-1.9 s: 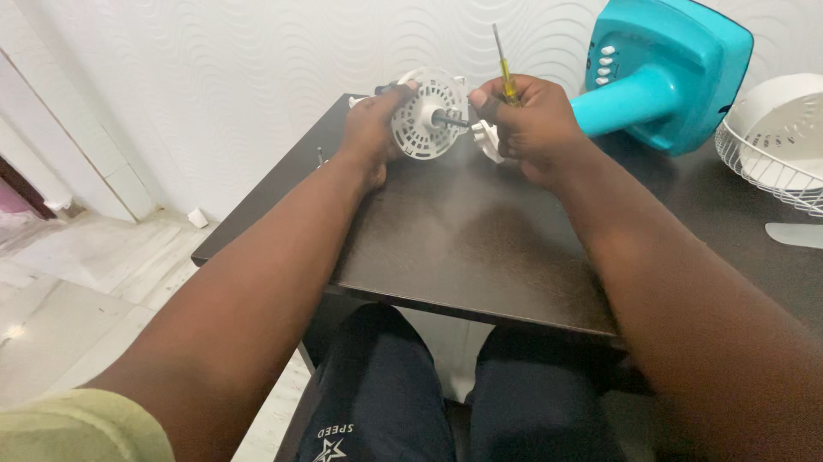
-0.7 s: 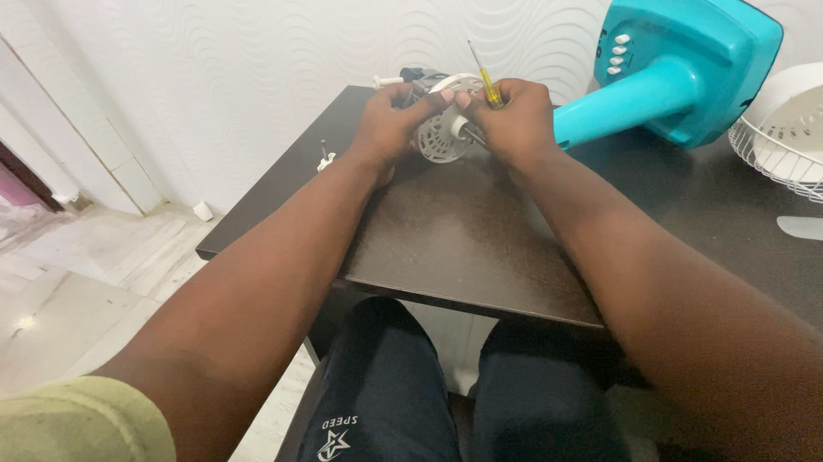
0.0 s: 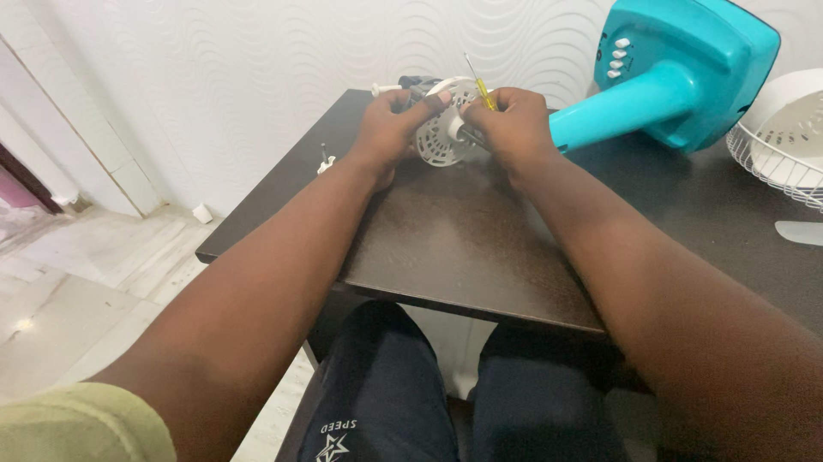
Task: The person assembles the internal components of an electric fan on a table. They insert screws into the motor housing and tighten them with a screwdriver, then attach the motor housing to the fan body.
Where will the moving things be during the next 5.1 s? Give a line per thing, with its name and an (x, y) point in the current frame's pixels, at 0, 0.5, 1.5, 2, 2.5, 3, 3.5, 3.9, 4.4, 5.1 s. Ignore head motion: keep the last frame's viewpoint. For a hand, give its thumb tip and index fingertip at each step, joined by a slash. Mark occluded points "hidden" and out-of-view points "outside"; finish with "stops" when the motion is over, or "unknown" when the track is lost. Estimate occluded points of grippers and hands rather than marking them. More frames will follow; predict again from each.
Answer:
fan motor with white vented front plate: (441, 119) (443, 120) (421, 112) (422, 112) (422, 112) (424, 112) (425, 112) stops
yellow-handled screwdriver: (481, 86) (487, 84) (470, 108) (472, 106) (472, 106) (476, 105) (466, 105) (471, 107) (475, 111) (478, 111)
left hand: (442, 96)/(430, 101) (442, 95)/(424, 102) (417, 85)/(400, 89) (418, 85)/(408, 89) (418, 86)/(407, 89) (420, 87)/(408, 91) (421, 88)/(408, 92) (425, 91)/(420, 94) (427, 92)/(419, 93) (429, 91)/(412, 94)
right hand: (466, 109)/(468, 112) (475, 104)/(472, 115) (480, 113)/(483, 103) (480, 116)/(480, 98) (481, 116)/(478, 95) (475, 111)/(490, 99) (471, 101)/(487, 113) (474, 107)/(488, 111) stops

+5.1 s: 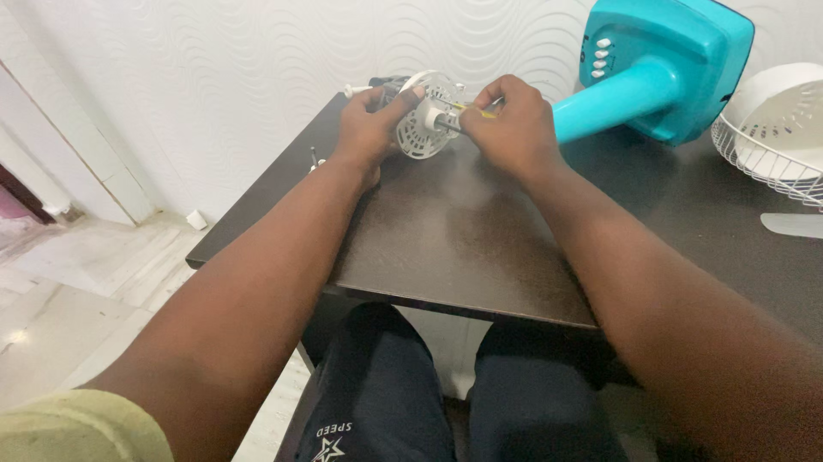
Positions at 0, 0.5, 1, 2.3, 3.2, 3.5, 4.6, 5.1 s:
yellow-handled screwdriver: (467, 109) (463, 108) (469, 106) (466, 108) (462, 104) (461, 107) (463, 109) (473, 90)
right hand: (468, 112)/(483, 110) (474, 94)/(486, 123) (468, 113)/(479, 95) (468, 111)/(482, 98) (460, 103)/(475, 104) (466, 100)/(482, 112) (467, 97)/(478, 87) (483, 75)/(495, 93)

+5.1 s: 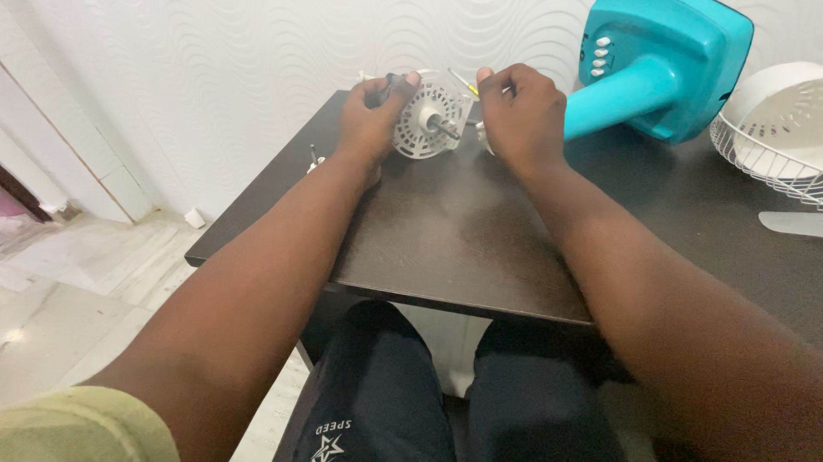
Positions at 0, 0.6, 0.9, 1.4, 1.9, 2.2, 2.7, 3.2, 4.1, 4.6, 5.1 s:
yellow-handled screwdriver: (472, 90) (469, 104) (473, 169) (465, 179) stops
left hand: (414, 77)/(396, 87) (408, 80)/(393, 97) (401, 80)/(386, 107) (382, 78)/(380, 105) (384, 73)/(376, 93) (390, 79)/(376, 91) (407, 72)/(391, 75) (580, 55)/(562, 50) (624, 140)/(628, 126) (627, 139)/(629, 125) (630, 132)/(629, 119)
right hand: (482, 75)/(494, 92) (470, 107)/(482, 109) (469, 123)/(474, 88) (455, 139)/(469, 134) (457, 131)/(470, 133) (527, 77)/(535, 94) (658, 96)/(633, 127) (689, 95)/(640, 127) (649, 107)/(635, 130) (669, 100)/(654, 125) (709, 78)/(717, 91)

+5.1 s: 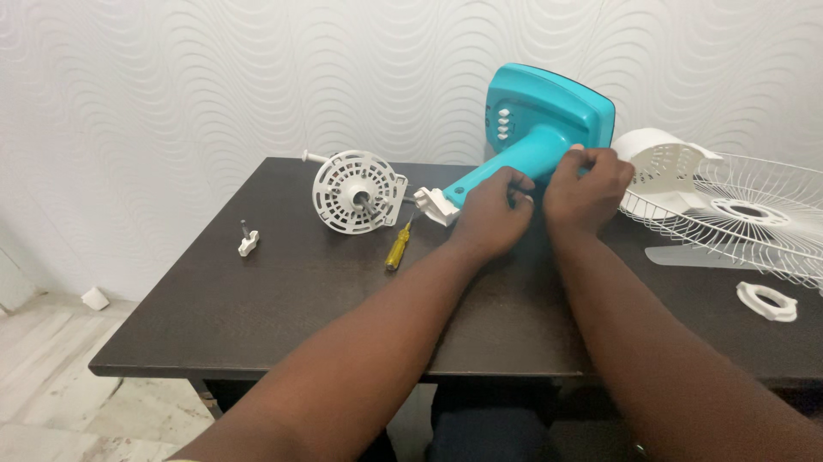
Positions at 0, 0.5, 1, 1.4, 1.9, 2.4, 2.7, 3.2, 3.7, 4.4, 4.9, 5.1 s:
fan motor with white vented front plate: (356, 191) (356, 191) (356, 191) (356, 191) (356, 191) (356, 191) (356, 191) (356, 191) (356, 191) (338, 192) stops
white plastic motor cover: (658, 171) (664, 173) (668, 165) (681, 102) (522, 77) (466, 110) (443, 111) (384, 125) (254, 108) (225, 116) (228, 122) (240, 125)
left hand: (526, 196)/(524, 185) (522, 192)/(523, 183) (525, 197)/(524, 186) (521, 180)/(518, 170) (468, 133)/(446, 120) (449, 141)/(403, 117) (430, 125)/(395, 113) (354, 81)/(338, 105) (202, 91)/(228, 118) (220, 119)/(202, 157) (245, 152)/(197, 161) (237, 152)/(213, 165)
right hand: (577, 150)/(585, 159) (611, 136)/(644, 120) (616, 144)/(637, 137) (586, 142)/(613, 109) (488, 158)/(489, 131) (468, 171)/(476, 160) (449, 177)/(451, 153) (416, 191)/(420, 173) (379, 210)/(377, 183) (348, 180)/(391, 169) (356, 183)/(385, 175) (359, 186)/(384, 176)

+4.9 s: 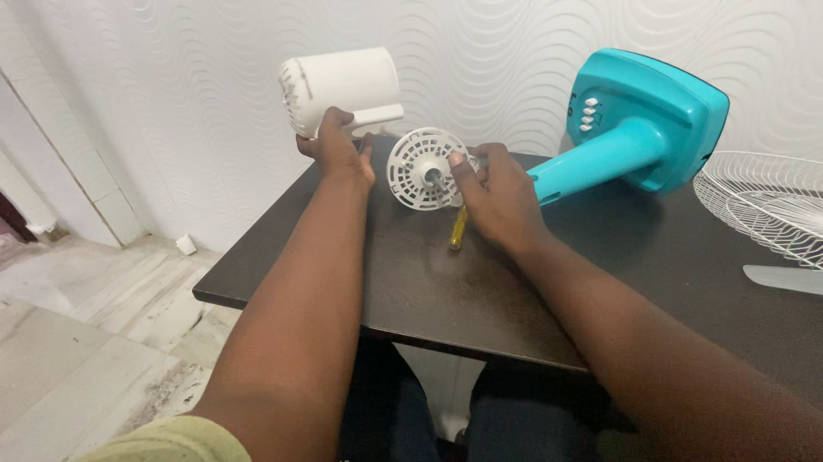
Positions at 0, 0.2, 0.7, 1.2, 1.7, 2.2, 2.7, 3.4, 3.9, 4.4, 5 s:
fan motor with white vented front plate: (428, 169) (428, 171) (429, 170) (429, 169) (427, 170) (427, 171) (427, 170) (430, 172) (432, 175) (440, 172) (449, 160)
white plastic motor cover: (341, 90) (349, 94) (359, 111) (370, 105) (393, 118) (392, 115) (394, 114) (393, 117) (393, 117) (387, 112) (375, 120)
left hand: (348, 120)/(302, 127) (340, 121)/(313, 132) (297, 100)/(330, 102) (342, 91)/(304, 128) (350, 102)/(325, 119) (375, 129)/(337, 117) (371, 115)/(355, 122) (376, 122)/(376, 130) (377, 119)/(339, 115) (350, 125)/(329, 118) (303, 113)/(358, 107)
right hand: (453, 158)/(479, 154) (455, 162)/(477, 155) (444, 167)/(474, 153) (418, 192)/(470, 140) (424, 192)/(470, 140) (423, 192)/(466, 137) (423, 193)/(466, 137) (419, 189)/(461, 143) (428, 192)/(466, 147) (438, 180)/(472, 142) (449, 170)/(487, 130)

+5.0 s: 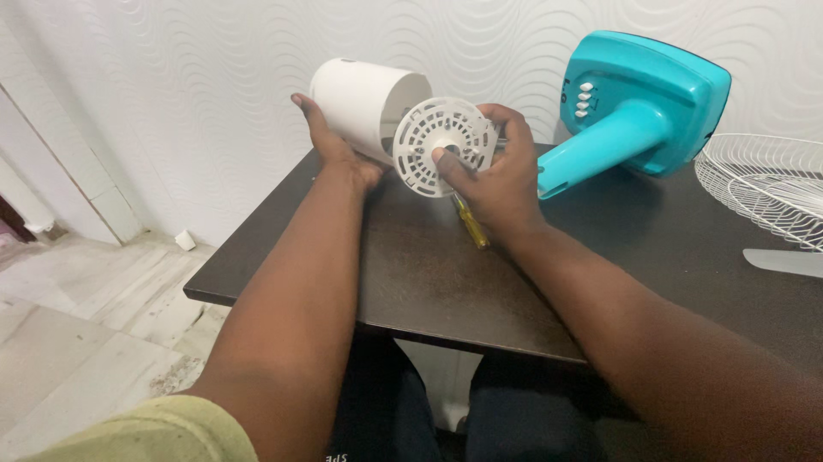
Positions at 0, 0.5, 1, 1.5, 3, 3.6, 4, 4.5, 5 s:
white plastic motor cover: (366, 108) (369, 109) (366, 112) (391, 118) (383, 117) (386, 120) (388, 110) stops
left hand: (291, 102)/(349, 95) (307, 97)/(345, 86) (311, 97)/(333, 92) (325, 94)/(387, 98) (323, 99)/(377, 89) (324, 94)/(364, 90) (324, 87)/(360, 89) (327, 81)/(376, 87) (336, 93)/(389, 94)
right hand: (442, 156)/(481, 114) (445, 151)/(486, 108) (445, 148)/(491, 107) (453, 140)/(492, 104) (427, 146)/(473, 100) (450, 133)/(480, 123) (464, 121)/(484, 122) (462, 122)/(486, 119) (452, 130)/(483, 107)

